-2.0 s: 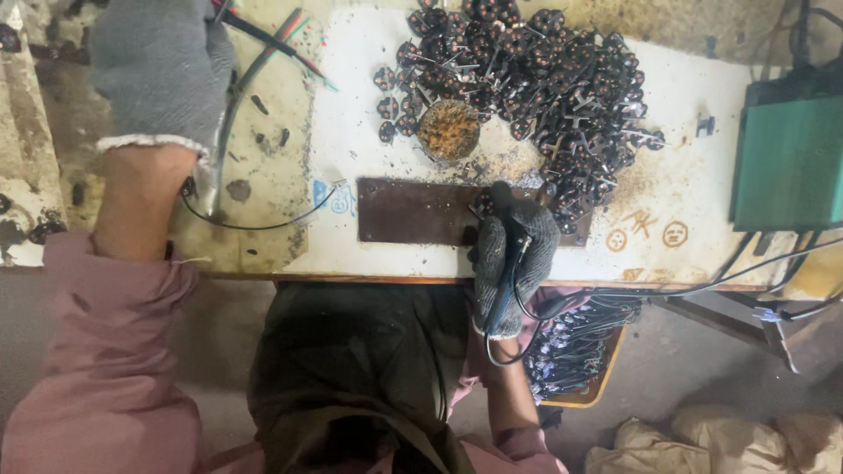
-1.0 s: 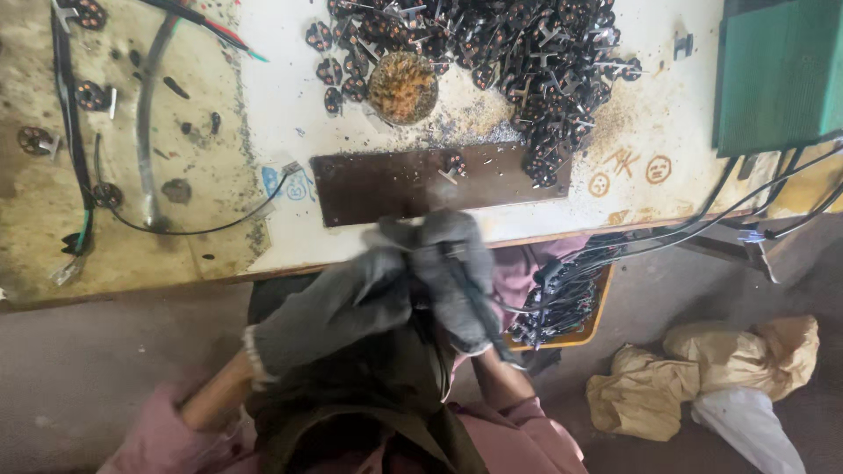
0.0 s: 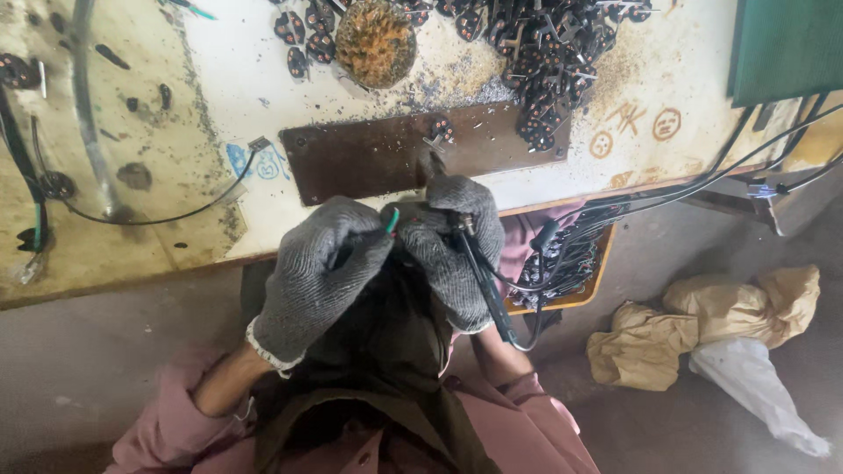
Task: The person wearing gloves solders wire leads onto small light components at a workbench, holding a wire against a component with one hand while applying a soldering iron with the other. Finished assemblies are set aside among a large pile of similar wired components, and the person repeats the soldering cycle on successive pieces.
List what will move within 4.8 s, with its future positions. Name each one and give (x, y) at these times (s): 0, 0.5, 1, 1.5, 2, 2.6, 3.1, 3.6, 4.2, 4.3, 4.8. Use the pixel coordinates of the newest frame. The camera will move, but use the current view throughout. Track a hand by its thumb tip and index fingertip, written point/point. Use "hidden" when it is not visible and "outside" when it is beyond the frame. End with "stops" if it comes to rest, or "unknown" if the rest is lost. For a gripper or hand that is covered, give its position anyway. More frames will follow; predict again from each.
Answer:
soldering iron with blue handle: (470, 248) (464, 260) (474, 250) (465, 203) (451, 197) (475, 242) (456, 243) (462, 231) (472, 223) stops
black cable with red and green leads: (378, 233) (387, 241) (360, 179) (327, 102) (353, 181) (381, 184) (387, 186) (387, 174) (388, 177) stops
round black component with metal bracket: (440, 130) (440, 130) (440, 130) (437, 135) (402, 148) (402, 145) (402, 145) (402, 145) hidden hidden hidden
left hand: (382, 237)/(377, 227) (377, 246)/(381, 241) (392, 247)/(388, 239) (345, 100)/(329, 103) (370, 177)/(357, 170) (393, 178)/(385, 170) (398, 184)/(390, 167) (401, 159)/(384, 159) (400, 167)/(383, 167) (405, 169)/(382, 166) (406, 182)/(389, 169)
right hand: (405, 233)/(417, 205) (405, 245)/(410, 216) (412, 245)/(446, 209) (427, 174)/(466, 137) (405, 174)/(438, 146) (442, 225)/(443, 198) (426, 228)/(426, 205) (433, 224)/(437, 199) (435, 211)/(441, 190) (438, 212)/(444, 189) (441, 223)/(447, 189)

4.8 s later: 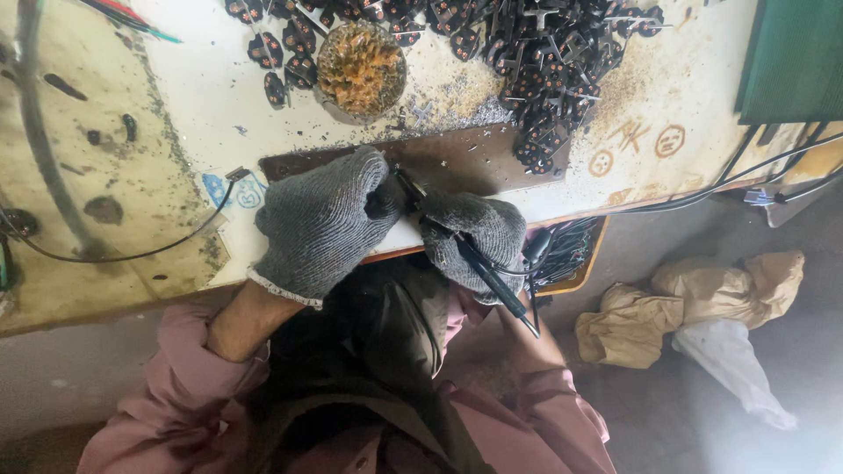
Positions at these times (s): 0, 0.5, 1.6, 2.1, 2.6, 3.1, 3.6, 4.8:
soldering iron with blue handle: (465, 245) (539, 283) (436, 255) (446, 257) (465, 221) (457, 239) (462, 229) (471, 235)
black cable with red and green leads: (381, 198) (374, 204) (356, 208) (368, 227) (399, 188) (383, 194) (386, 192) (310, 48)
round black component with metal bracket: hidden (388, 189) (365, 198) (374, 213) (381, 201) (387, 189) (394, 178) (312, 18)
left hand: (397, 198)/(379, 186) (381, 202)/(366, 208) (351, 214)/(352, 204) (347, 245)/(366, 211) (387, 195)/(394, 173) (369, 200)/(363, 187) (374, 212)/(377, 196) (321, 88)/(310, 56)
right hand: (433, 241)/(440, 203) (506, 254)/(501, 227) (374, 233)/(403, 203) (386, 231)/(399, 221) (404, 191)/(436, 184) (402, 204)/(422, 189) (405, 207)/(442, 176) (414, 207)/(437, 187)

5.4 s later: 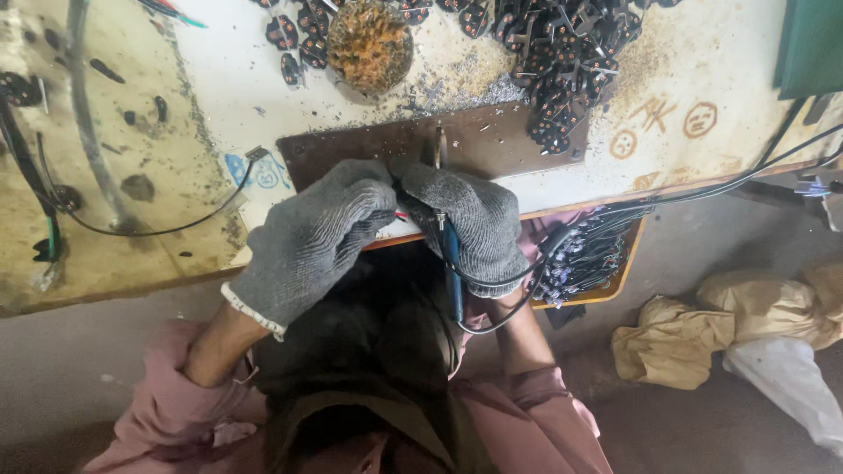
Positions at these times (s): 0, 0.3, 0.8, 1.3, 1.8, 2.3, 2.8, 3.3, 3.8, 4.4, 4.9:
soldering iron with blue handle: (445, 230) (449, 231) (450, 225) (478, 256) (448, 270) (456, 262) (457, 264) (454, 256) (521, 233) (558, 249) (503, 227)
black cable with red and green leads: (395, 213) (377, 196) (382, 194) (380, 194) (381, 204) (380, 202) (380, 201) (380, 201) (381, 197) (351, 193) (354, 188)
round black component with metal bracket: (382, 139) (401, 182) (399, 180) (397, 179) (398, 184) (397, 179) (398, 178) (397, 178) (399, 186) (372, 180) (372, 174)
left hand: (377, 217)/(378, 202) (387, 208)/(383, 196) (386, 197)/(387, 178) (386, 198)/(385, 178) (387, 201)/(387, 184) (387, 197)/(387, 185) (387, 198)/(388, 184) (389, 196)/(390, 182) (391, 193)/(388, 186) (366, 188)/(359, 185) (364, 189)/(359, 181)
right hand: (405, 203)/(408, 176) (403, 217)/(419, 178) (399, 213)/(418, 176) (429, 228)/(433, 200) (425, 252)/(425, 241) (438, 240)/(430, 220) (438, 251)/(427, 233) (426, 239)/(427, 225) (490, 209)/(485, 181) (524, 197)/(544, 175) (480, 176)/(482, 152)

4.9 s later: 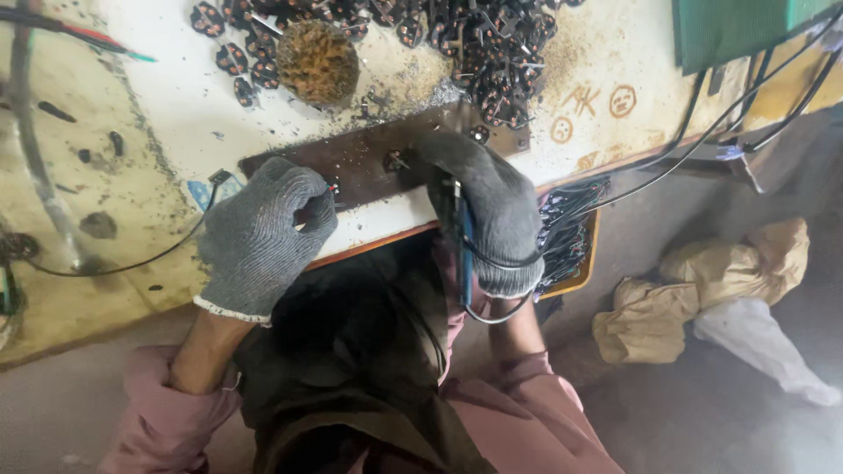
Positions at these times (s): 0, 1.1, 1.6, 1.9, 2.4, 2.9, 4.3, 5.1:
soldering iron with blue handle: (462, 217) (428, 215) (466, 184) (450, 185) (458, 183) (480, 253) (423, 265) (444, 252)
black cable with red and green leads: (316, 201) (350, 202) (372, 108) hidden hidden hidden hidden hidden
round black component with metal bracket: (332, 186) (363, 190) hidden hidden hidden hidden hidden hidden
black cable with red and green leads: hidden hidden hidden hidden outside (401, 240) (332, 241) (352, 257)
round black component with metal bracket: (395, 162) hidden (381, 143) (378, 141) stops
left hand: (326, 201)/(320, 194) (352, 206)/(347, 191) (288, 137)/(281, 107) (235, 91)/(247, 31) outside (374, 255)/(391, 277) (327, 243)/(337, 237) (356, 268)/(350, 255)
right hand: (433, 173)/(432, 150) (388, 187)/(388, 176) (432, 161)/(456, 141) (413, 150)/(430, 140) (429, 146)/(421, 134) (427, 227)/(429, 205) (381, 260)/(388, 218) (383, 256)/(420, 209)

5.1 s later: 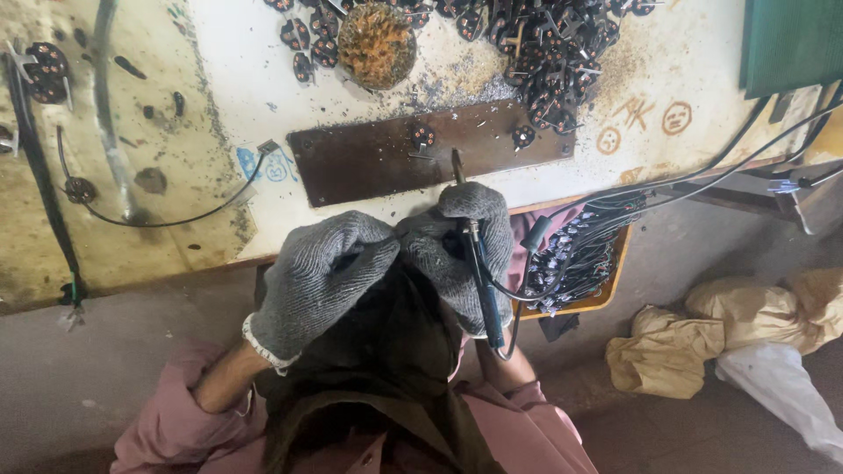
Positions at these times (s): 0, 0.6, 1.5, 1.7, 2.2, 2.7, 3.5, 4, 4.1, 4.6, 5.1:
soldering iron with blue handle: (476, 250) (459, 195) (467, 251) (475, 250) (467, 246) (470, 256) (451, 263) (456, 257) (455, 256) (467, 255) (465, 253)
black cable with red and green leads: (385, 242) (331, 103) (360, 184) (366, 190) (371, 194) stops
round black component with metal bracket: (421, 137) (421, 143) (390, 160) stops
left hand: (388, 253)/(383, 240) (345, 90)/(334, 86) (376, 183)/(371, 172) (378, 193)/(373, 179) (382, 196)/(377, 174) (387, 197)/(377, 180) (389, 205)/(379, 182) (391, 189)/(379, 176) (390, 191)/(378, 182) (392, 194)/(382, 174) (393, 201)/(379, 172)
right hand: (415, 246)/(458, 204) (428, 175)/(452, 138) (440, 229)/(435, 195) (448, 237)/(445, 206) (439, 235)/(437, 208) (441, 241)/(436, 219) (434, 247)/(426, 228) (433, 239)/(429, 224) (431, 243)/(428, 222) (437, 250)/(436, 221) (434, 243)/(436, 217)

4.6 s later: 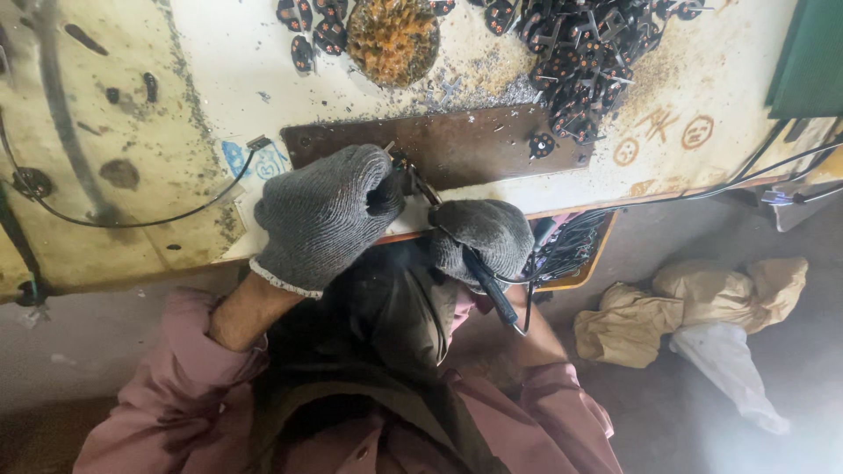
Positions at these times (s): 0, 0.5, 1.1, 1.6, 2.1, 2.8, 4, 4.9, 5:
soldering iron with blue handle: (466, 252) (465, 249) (466, 252) (476, 246) (478, 238) (476, 212) (450, 210) (468, 253) (464, 251)
black cable with red and green leads: (382, 191) (378, 191) (378, 188) (374, 188) (374, 186) stops
right hand: (434, 244)/(436, 214) (433, 237)/(436, 209) (434, 237)/(439, 214) (448, 230)/(447, 213) (440, 217)/(440, 195) (441, 170)/(461, 147) (398, 189)/(423, 152) (437, 231)/(439, 209) (434, 232)/(435, 211)

